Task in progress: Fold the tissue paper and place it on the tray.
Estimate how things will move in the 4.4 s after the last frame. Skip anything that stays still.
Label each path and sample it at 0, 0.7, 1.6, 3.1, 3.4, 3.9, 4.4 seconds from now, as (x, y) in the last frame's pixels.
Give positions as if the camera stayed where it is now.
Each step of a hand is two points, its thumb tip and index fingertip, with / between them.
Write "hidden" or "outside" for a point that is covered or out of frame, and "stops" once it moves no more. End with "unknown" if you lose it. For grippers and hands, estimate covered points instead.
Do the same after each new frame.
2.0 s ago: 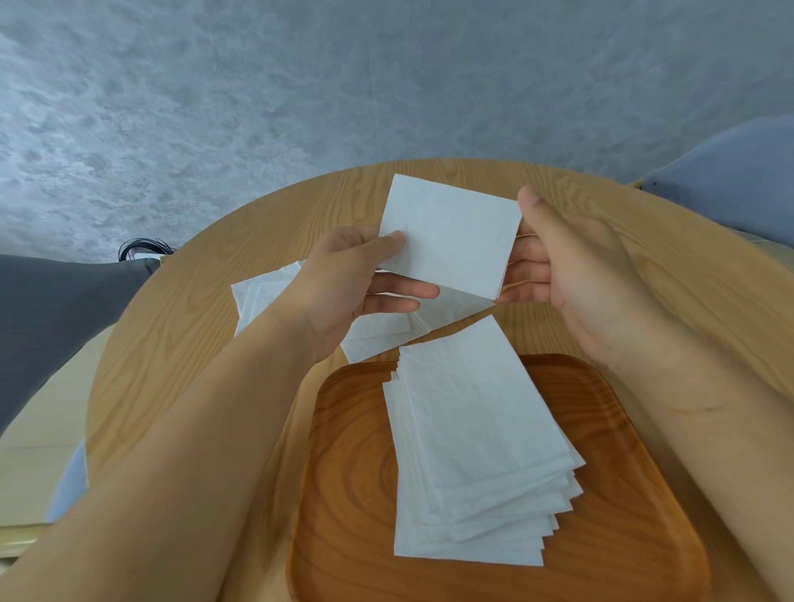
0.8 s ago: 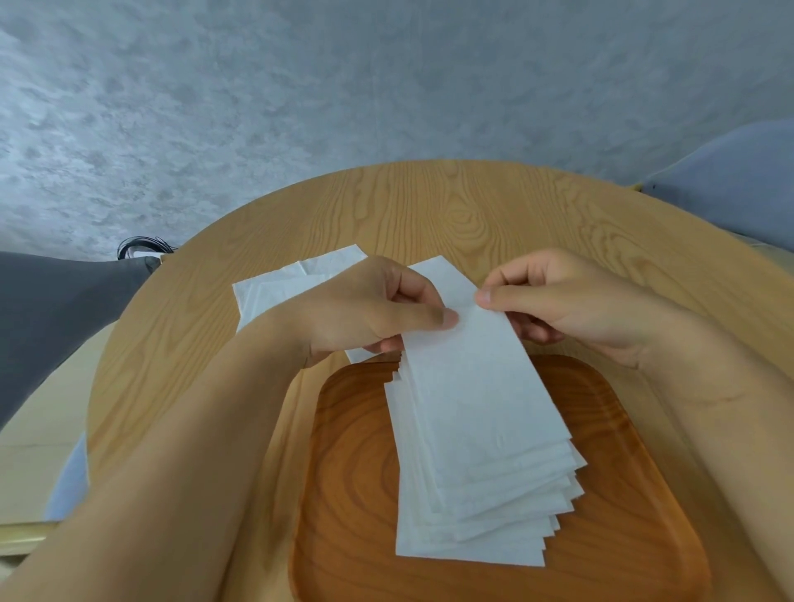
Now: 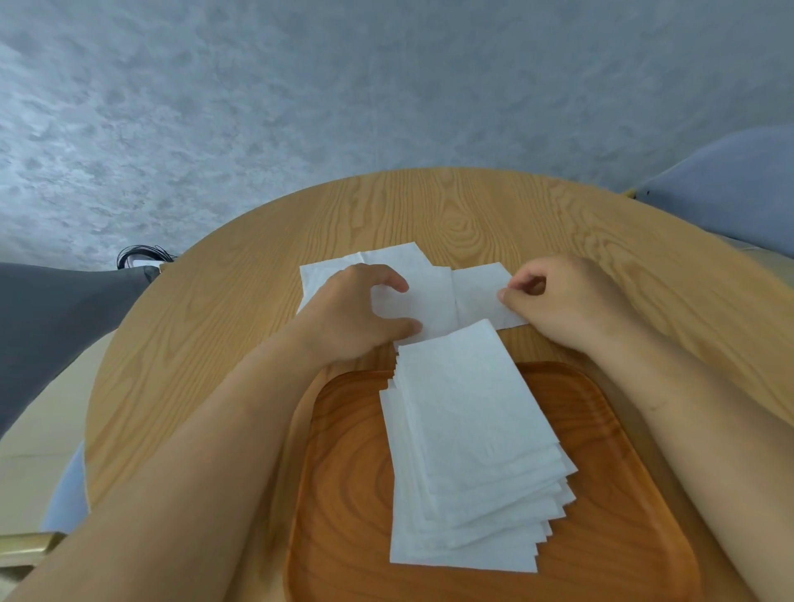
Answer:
white tissue sheet: (399, 303) (403, 303) (442, 225) (463, 241) (456, 241) (425, 254) (440, 276)
white tissue sheet: (481, 298) (514, 316) stops
left hand: (415, 322)/(406, 285) (407, 320)/(407, 318) (390, 230)/(413, 254) (400, 257)/(415, 249) (389, 258)/(406, 245) (400, 261)/(427, 247) (389, 220)/(414, 245)
right hand: (501, 289)/(507, 292) (453, 304)/(457, 304) (492, 246)/(457, 222) (526, 208)/(503, 222) (534, 205)/(510, 213) (511, 224)/(478, 232) (489, 239)/(466, 247)

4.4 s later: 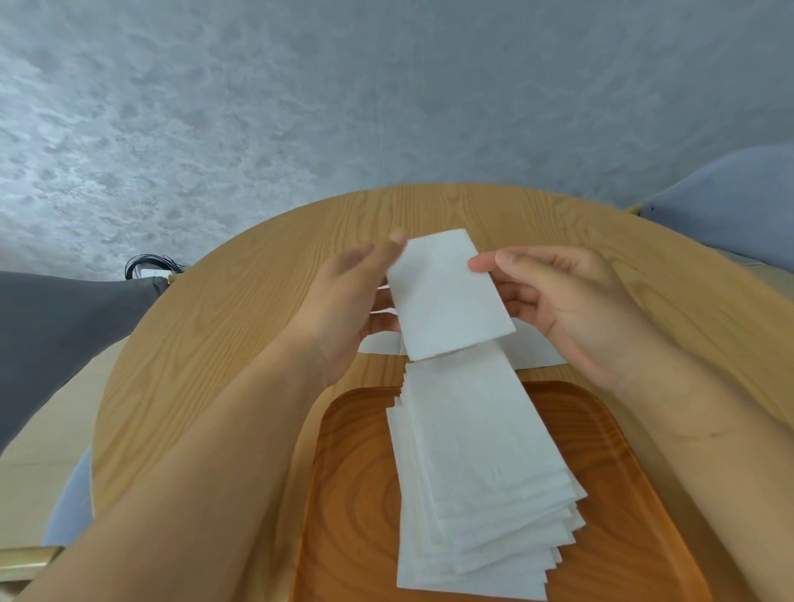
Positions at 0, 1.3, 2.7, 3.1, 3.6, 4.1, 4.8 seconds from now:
white tissue sheet: (448, 294) (482, 411) stops
white tissue sheet: (387, 343) (421, 319) (442, 317) (440, 321) (442, 322) (441, 290) (434, 293)
white tissue sheet: (530, 346) (518, 320) (527, 349) stops
left hand: (398, 239)/(422, 263) (418, 321)/(415, 305) (416, 329)/(404, 292) (417, 325)/(402, 300) (415, 316)/(411, 311) (401, 265)/(401, 249) (406, 275)/(417, 283)
right hand: (497, 259)/(474, 267) (497, 315)/(505, 287) (484, 328)/(478, 294) (489, 312)/(480, 284) (481, 308)/(479, 286) (489, 281)/(480, 271) (505, 243)/(476, 271)

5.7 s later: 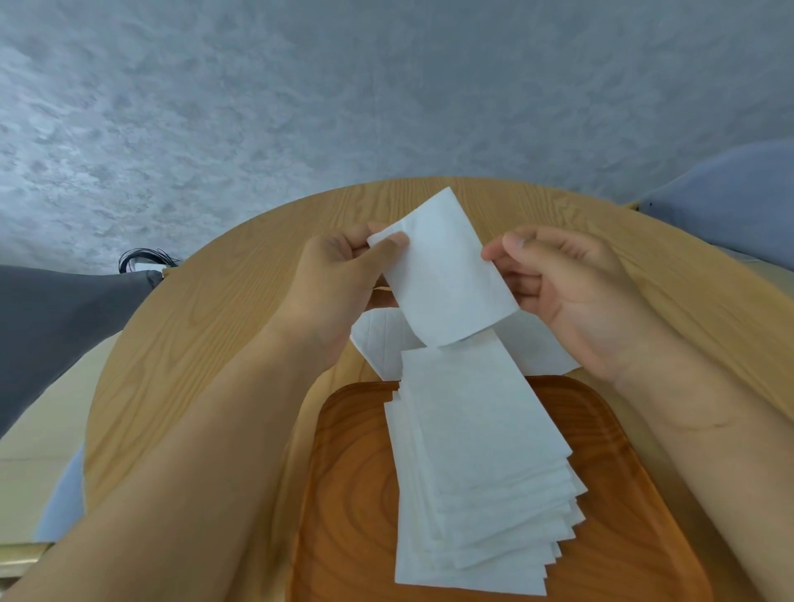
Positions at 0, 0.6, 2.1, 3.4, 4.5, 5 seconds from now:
white tissue sheet: (444, 269) (471, 342) (479, 398) (479, 398) (479, 398) hidden
white tissue sheet: (533, 344) (533, 344) (533, 331) (457, 256) (460, 284) (487, 385)
white tissue sheet: (387, 338) (387, 338) (434, 309) (395, 341) stops
left hand: (395, 240)/(412, 247) (437, 296)/(446, 293) (416, 335)/(417, 313) (405, 256)/(422, 249) (426, 269)/(436, 263) (443, 332)/(441, 330)
right hand: (506, 243)/(486, 256) (482, 288)/(468, 267) (529, 315)/(540, 278) (503, 252)/(474, 254) (497, 252)/(482, 220) (481, 307)/(469, 304)

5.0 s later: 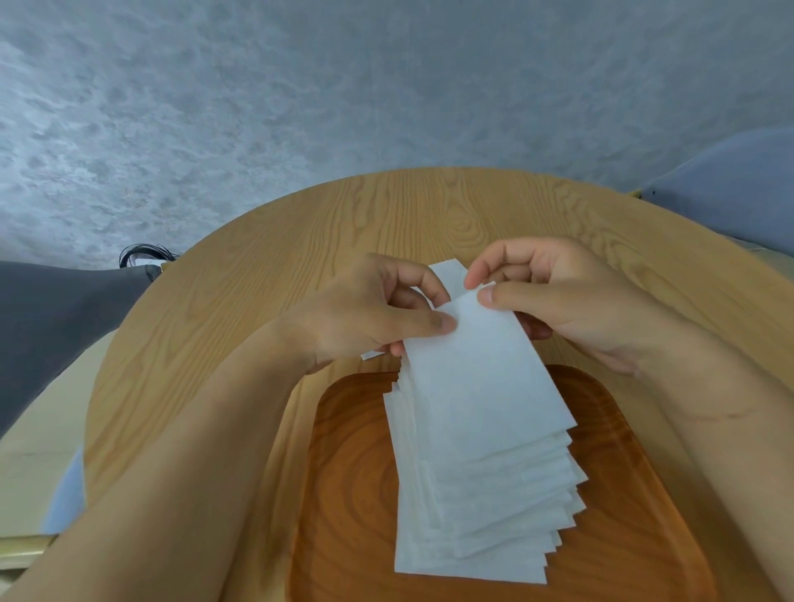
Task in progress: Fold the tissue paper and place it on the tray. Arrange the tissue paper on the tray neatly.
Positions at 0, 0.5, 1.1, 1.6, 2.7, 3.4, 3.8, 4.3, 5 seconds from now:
white tissue sheet: (486, 372) (486, 390) (486, 390) (486, 390) (486, 390) (486, 390) hidden hidden hidden
white tissue sheet: (440, 283) (440, 283) (423, 301) (433, 303) (437, 244) (487, 301) (510, 357) hidden hidden
stack of folded white tissues: (481, 479) (481, 479) (481, 479) (481, 479) (481, 479) (481, 479) (481, 479) (492, 460) (488, 480)
left hand: (443, 322)/(441, 320) (430, 301)/(429, 292) (393, 309)/(368, 274) (376, 283)/(383, 279) (411, 237)/(396, 231) (445, 283)/(447, 252) (447, 304)/(452, 277) (441, 369)/(394, 330) (450, 421)/(402, 440)
right hand: (481, 296)/(469, 293) (471, 294)/(467, 292) (489, 284)/(487, 286) (488, 280)/(478, 279) (518, 216)/(463, 223) (497, 259)/(479, 243) (485, 308)/(457, 286) (496, 348)/(506, 295) (490, 420)/(510, 425)

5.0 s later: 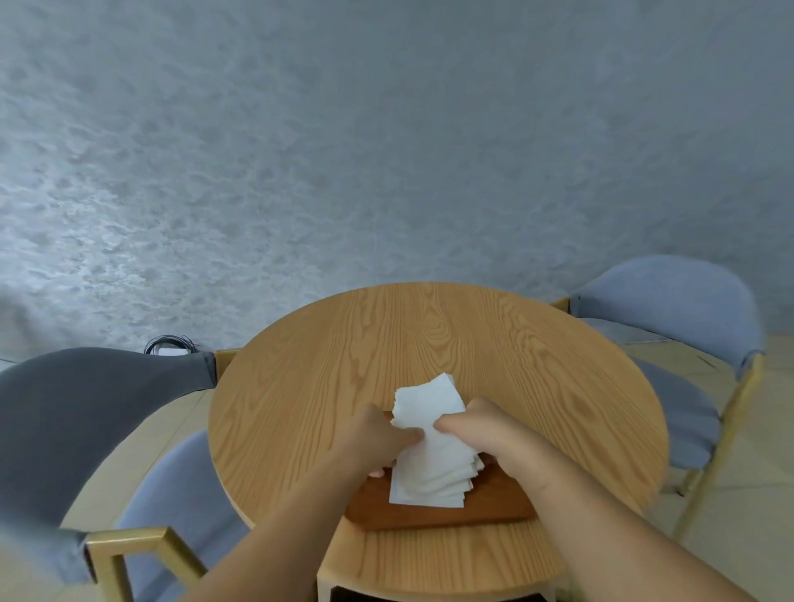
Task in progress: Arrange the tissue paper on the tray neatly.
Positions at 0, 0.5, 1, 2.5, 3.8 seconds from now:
stack of folded white tissues: (432, 443) (432, 411) (428, 420) stops
left hand: (419, 431)/(394, 445) (422, 404)/(387, 394) (423, 415)/(408, 392) (400, 376)/(413, 406) (418, 429)/(423, 400)
right hand: (437, 426)/(450, 432) (442, 416)/(441, 389) (450, 432)/(436, 389) (477, 369)/(438, 384) (480, 375)/(427, 397)

